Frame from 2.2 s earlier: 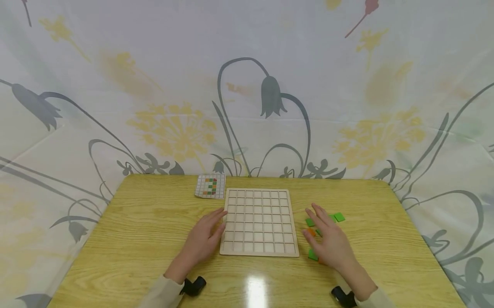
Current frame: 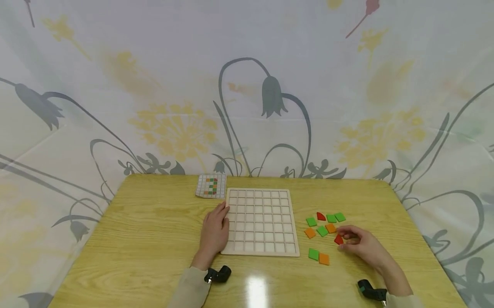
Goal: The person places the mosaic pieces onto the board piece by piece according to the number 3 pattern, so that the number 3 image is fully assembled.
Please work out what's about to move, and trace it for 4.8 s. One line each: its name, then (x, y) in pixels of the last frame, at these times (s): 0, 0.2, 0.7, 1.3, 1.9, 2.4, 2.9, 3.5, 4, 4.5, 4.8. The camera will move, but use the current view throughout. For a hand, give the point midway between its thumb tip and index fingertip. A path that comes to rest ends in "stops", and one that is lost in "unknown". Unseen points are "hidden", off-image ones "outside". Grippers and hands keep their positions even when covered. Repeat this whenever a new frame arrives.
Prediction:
red quarter-circle mosaic tile: (339, 240) (339, 240) (338, 239) (337, 239) (336, 239) (336, 240) (336, 240) (338, 238) (342, 234) (343, 230) (341, 225)
right hand: (337, 236) (337, 238) (337, 238) (335, 238) (334, 239) (333, 239) (334, 236) (335, 233) (338, 229) (341, 227) (340, 223)

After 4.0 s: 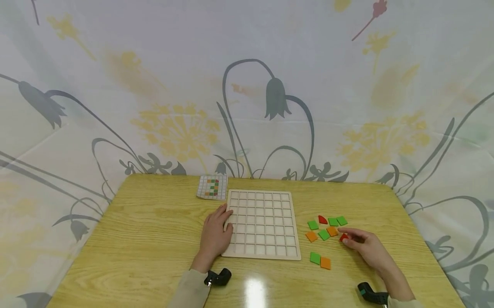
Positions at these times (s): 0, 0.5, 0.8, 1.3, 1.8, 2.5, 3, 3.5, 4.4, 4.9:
red quarter-circle mosaic tile: (344, 238) (345, 234) (343, 228) (333, 218) (318, 212) (288, 206) (274, 202) (269, 200) stops
right hand: (340, 232) (343, 231) (342, 226) (334, 216) (320, 210) (290, 203) (276, 201) (270, 198) stops

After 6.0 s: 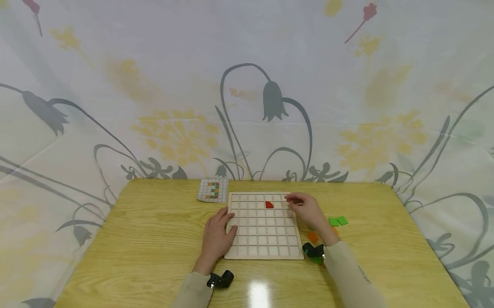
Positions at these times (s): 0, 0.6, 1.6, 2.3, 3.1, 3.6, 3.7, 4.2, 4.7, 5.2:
green square mosaic tile: (315, 225) (315, 225) (313, 226) (314, 226) (314, 226) (314, 226) (314, 226) (313, 222) (307, 218) (292, 216)
right hand: (288, 201) (305, 209) (315, 223) (313, 226) (314, 226) (314, 225) (314, 226) (313, 221) (306, 217) (292, 216)

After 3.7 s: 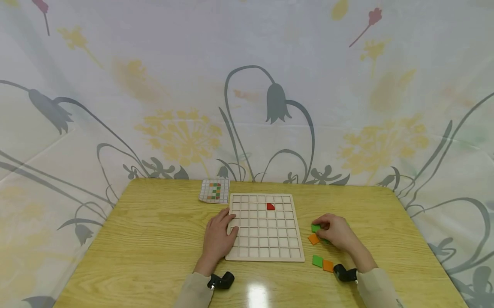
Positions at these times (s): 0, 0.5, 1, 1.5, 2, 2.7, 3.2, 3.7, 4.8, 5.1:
green square mosaic tile: (316, 228) (314, 224) (308, 220) (293, 218) (284, 217) (271, 213) (265, 210) (263, 206) stops
right hand: (315, 228) (314, 223) (308, 219) (293, 218) (284, 217) (271, 213) (266, 210) (263, 206) stops

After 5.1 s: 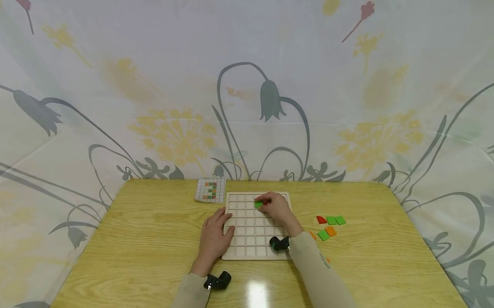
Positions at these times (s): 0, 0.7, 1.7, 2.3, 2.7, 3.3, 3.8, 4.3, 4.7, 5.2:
orange square mosaic tile: (313, 235) (313, 235) (313, 235) (313, 235) (313, 235) (313, 235) (311, 237) (311, 238) (312, 236) (306, 228)
right hand: (258, 205) (259, 204) (282, 200) (305, 208) (311, 216) (311, 230) (312, 235) (312, 235) (312, 234) (307, 226)

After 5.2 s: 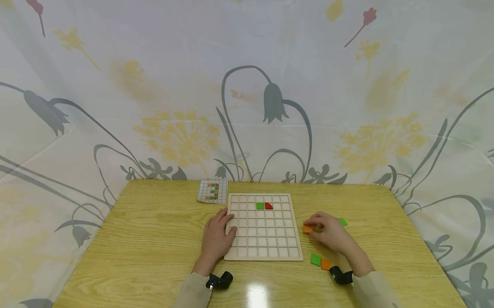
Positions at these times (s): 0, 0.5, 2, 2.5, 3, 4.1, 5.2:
orange square mosaic tile: (307, 229) (296, 224) (273, 212) (266, 209) (259, 208) (252, 206) (252, 206)
right hand: (308, 228) (296, 223) (273, 212) (267, 210) (261, 208) (253, 206) (253, 206)

